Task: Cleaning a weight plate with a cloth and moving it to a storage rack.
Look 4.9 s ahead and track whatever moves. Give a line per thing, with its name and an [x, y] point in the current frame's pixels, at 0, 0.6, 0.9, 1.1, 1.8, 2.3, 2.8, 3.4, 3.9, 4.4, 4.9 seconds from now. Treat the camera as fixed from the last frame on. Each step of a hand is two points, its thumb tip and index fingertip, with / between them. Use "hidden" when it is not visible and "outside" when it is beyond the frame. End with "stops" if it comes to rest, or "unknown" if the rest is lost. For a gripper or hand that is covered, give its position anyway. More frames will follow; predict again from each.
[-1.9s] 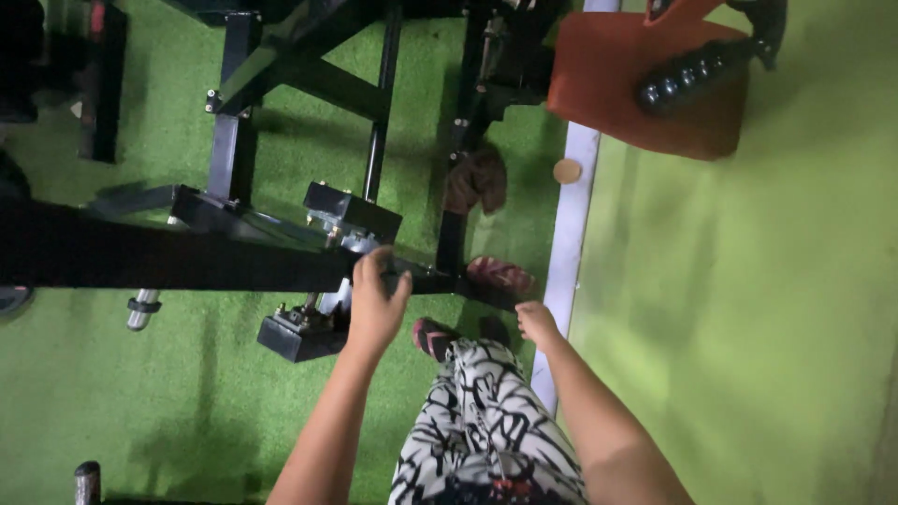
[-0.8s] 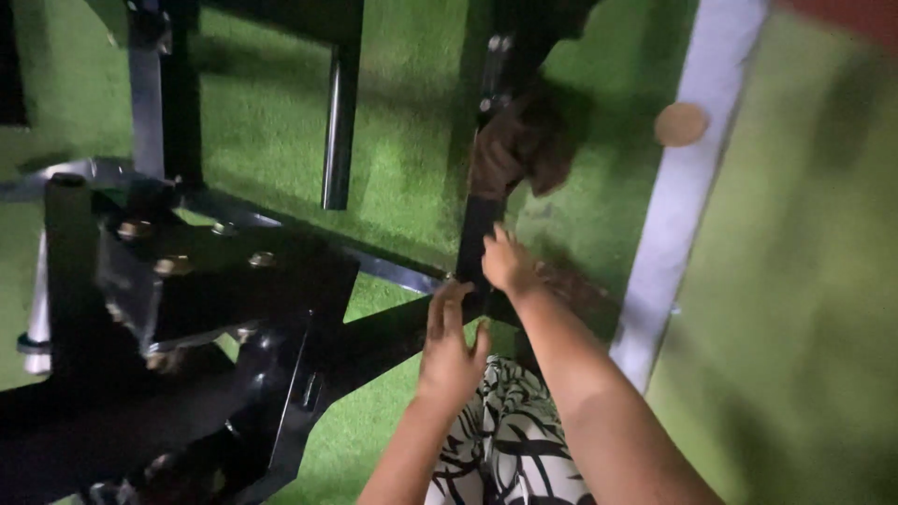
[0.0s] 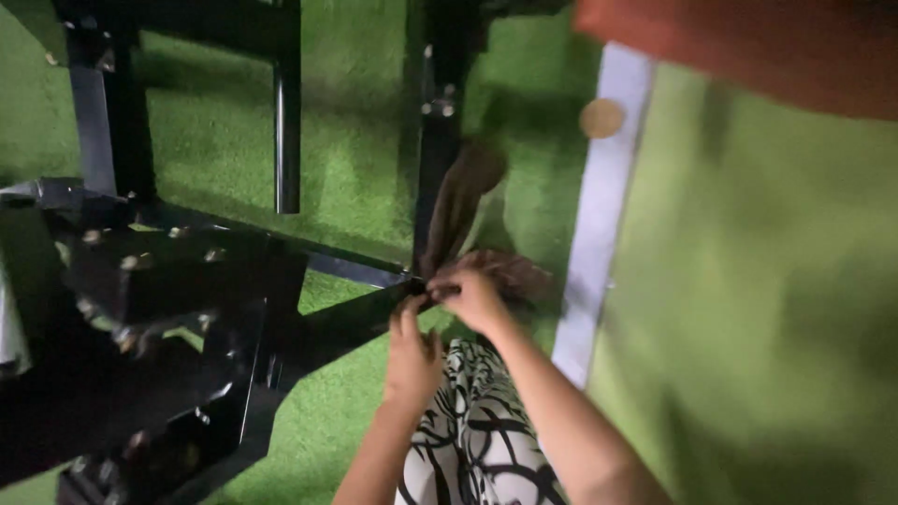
brown cloth: [457, 208] outside hidden hidden hidden hidden hidden hidden hidden hidden hidden
left hand: [436, 335]/[420, 298] outside/[497, 445] unknown
right hand: [435, 298]/[434, 287] outside/[550, 465] outside/[600, 478] unknown

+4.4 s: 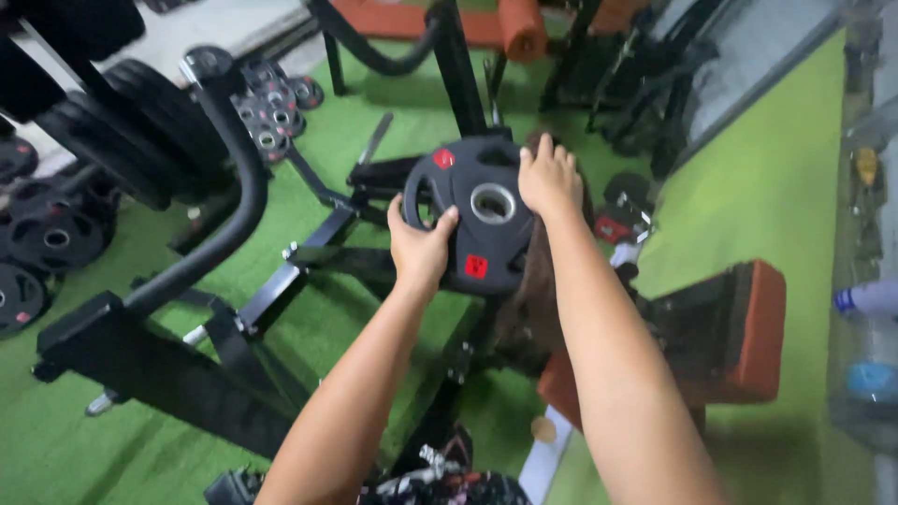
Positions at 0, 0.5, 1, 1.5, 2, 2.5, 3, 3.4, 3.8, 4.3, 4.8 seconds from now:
brown cloth: [542, 260] [541, 241] [552, 229] [519, 214] [548, 220] [551, 230] [530, 244] [521, 223] [522, 221] [495, 224] [490, 210]
left hand: [457, 215]/[400, 198] [462, 207]/[404, 194] [462, 209]/[405, 194] [457, 205]/[401, 191] [465, 208]/[412, 193] [454, 209]/[407, 196] [407, 212]/[412, 205] [390, 219]/[423, 222] [395, 205]/[427, 203] [408, 206]/[444, 189] [419, 194]/[449, 194]
right hand: [522, 157]/[546, 138] [510, 256]/[509, 236] [503, 169]/[520, 139] [456, 157]/[442, 150] [471, 151]/[497, 123] [500, 248]/[504, 225] [446, 199]/[455, 165] [455, 149]/[470, 125] [453, 230]/[456, 199] [411, 213]/[403, 187] [430, 153]/[446, 123]

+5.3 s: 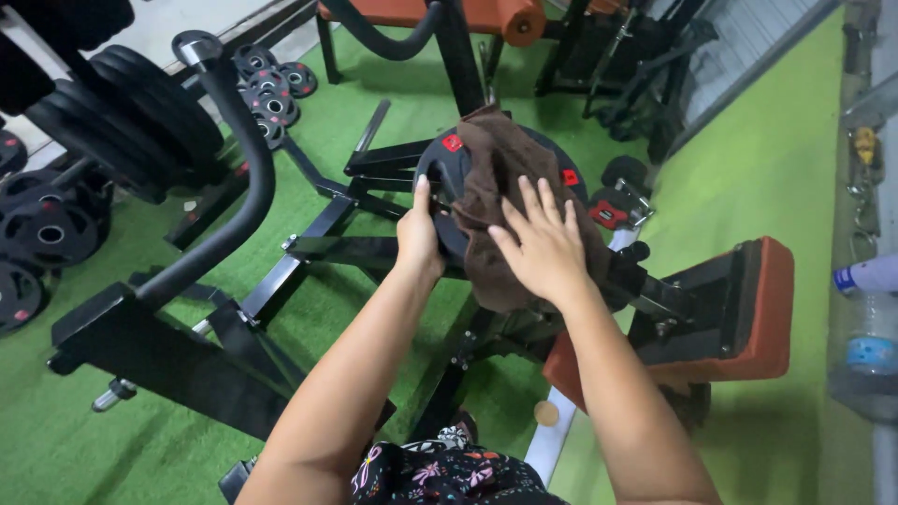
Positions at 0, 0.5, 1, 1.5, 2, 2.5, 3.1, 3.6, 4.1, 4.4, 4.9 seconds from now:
brown cloth: [516, 210] [543, 242] [548, 229] [535, 246] [544, 239] [544, 229] [551, 228] [540, 234] [535, 221] stops
black 5 kg weight plate with red labels: [502, 198] [505, 199] [502, 189] [503, 193] [498, 186] stops
right hand: [493, 230]/[503, 196] [560, 159]/[578, 161] [489, 247]/[514, 219] [551, 190]/[566, 178] [539, 237]/[554, 233] [475, 199]/[495, 190] [473, 178]/[499, 190] [534, 143]/[523, 166] [491, 182]/[501, 133] [503, 173]/[505, 138] [473, 136]/[511, 131]

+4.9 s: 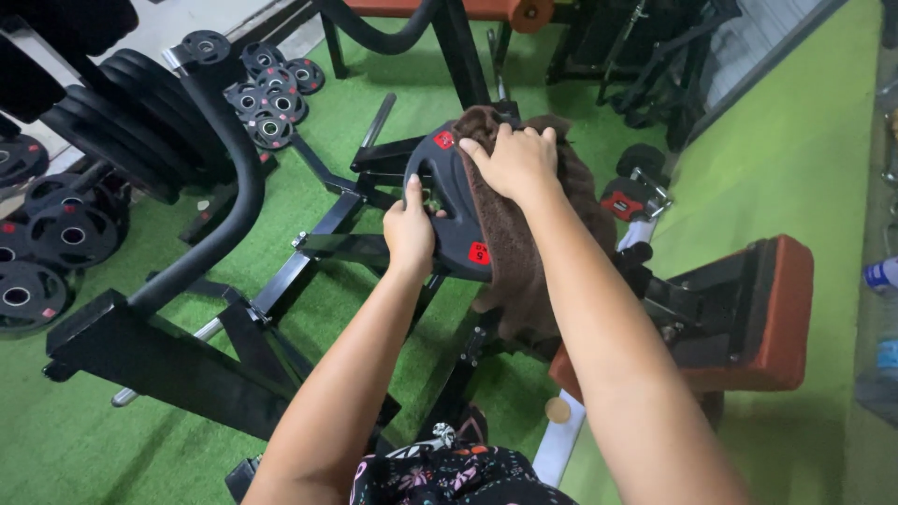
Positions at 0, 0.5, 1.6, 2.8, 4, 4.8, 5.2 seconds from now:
brown cloth: [530, 224] [533, 215] [795, 257] [664, 377] stops
black 5 kg weight plate with red labels: [490, 189] [493, 188] [513, 191] [502, 191] [519, 251] [522, 332] [509, 408]
left hand: [411, 176]/[433, 203] [411, 173]/[436, 200] [428, 179]/[440, 207] [428, 182]/[417, 184] [444, 301]/[435, 289] [436, 385]/[454, 361] [421, 465]/[432, 432]
right hand: [466, 141]/[506, 133] [468, 149]/[476, 138] [879, 248]/outside [509, 194]/[526, 164] [524, 165]/[526, 197] [514, 230]/[527, 241] [512, 337]/[531, 316]

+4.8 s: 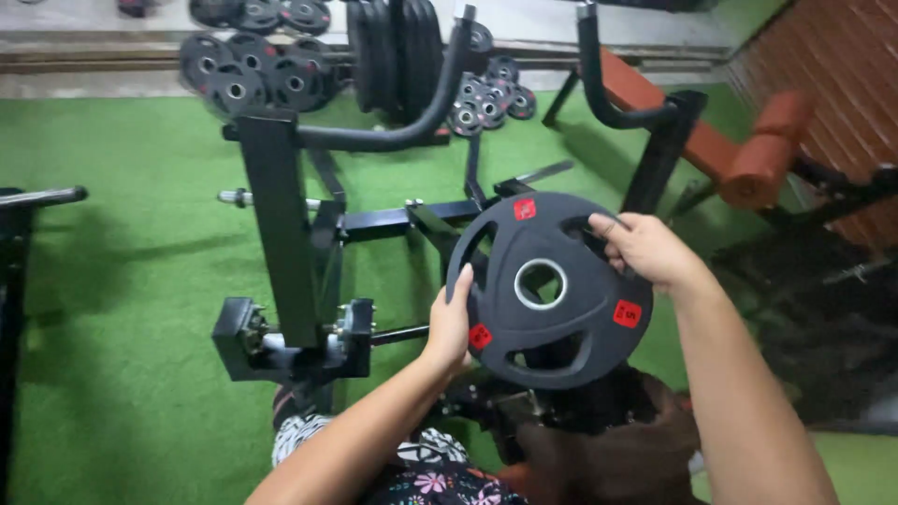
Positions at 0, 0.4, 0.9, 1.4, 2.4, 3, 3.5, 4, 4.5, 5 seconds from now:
black 5 kg weight plate with red labels: [543, 286] [495, 308] [366, 299] [154, 350] [10, 264] [96, 126] [126, 61] [179, 54] [230, 53] [201, 12]
left hand: [462, 261]/[482, 266] [412, 291]/[431, 293] [283, 287]/[309, 292] [63, 343]/[77, 356] outside [23, 98]/[32, 121] [86, 21]/[91, 44] [162, 11]/[163, 31] [216, 16]/[213, 35] outside
right hand: [598, 213]/[600, 235] [543, 246]/[563, 258] [406, 237]/[427, 252] [214, 290]/[221, 309] [73, 198]/[77, 220] [156, 96]/[154, 116] [187, 56]/[180, 70] [231, 64]/[221, 75] [279, 62]/[268, 71] [249, 31]/[241, 39]

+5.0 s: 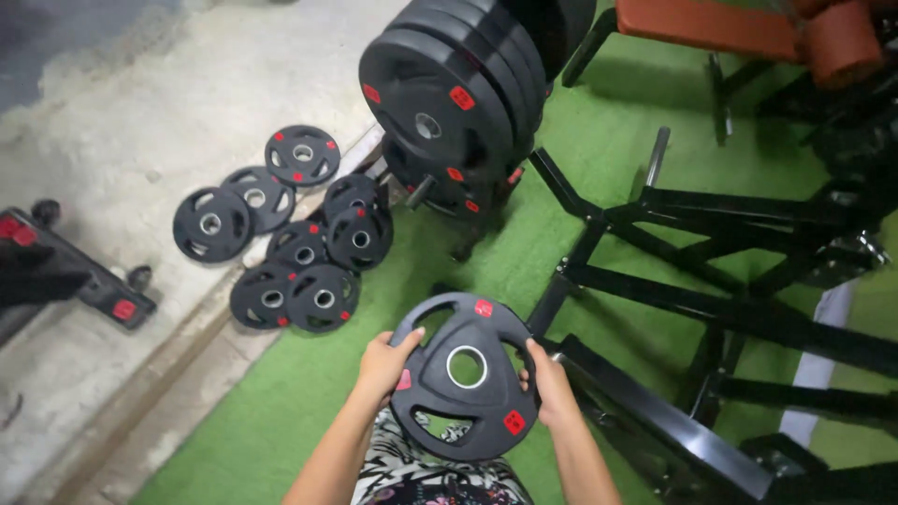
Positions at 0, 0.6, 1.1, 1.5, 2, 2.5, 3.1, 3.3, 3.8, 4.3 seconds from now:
black 5 kg weight plate with red labels: [466, 370] [449, 251] [494, 76] outside outside outside outside outside outside outside
left hand: [422, 331]/[416, 343] [375, 194]/[373, 216] [420, 30]/[417, 43] outside outside outside outside outside outside outside
right hand: [533, 342]/[521, 356] [520, 214]/[513, 223] [564, 35]/[563, 40] outside outside outside outside outside outside outside

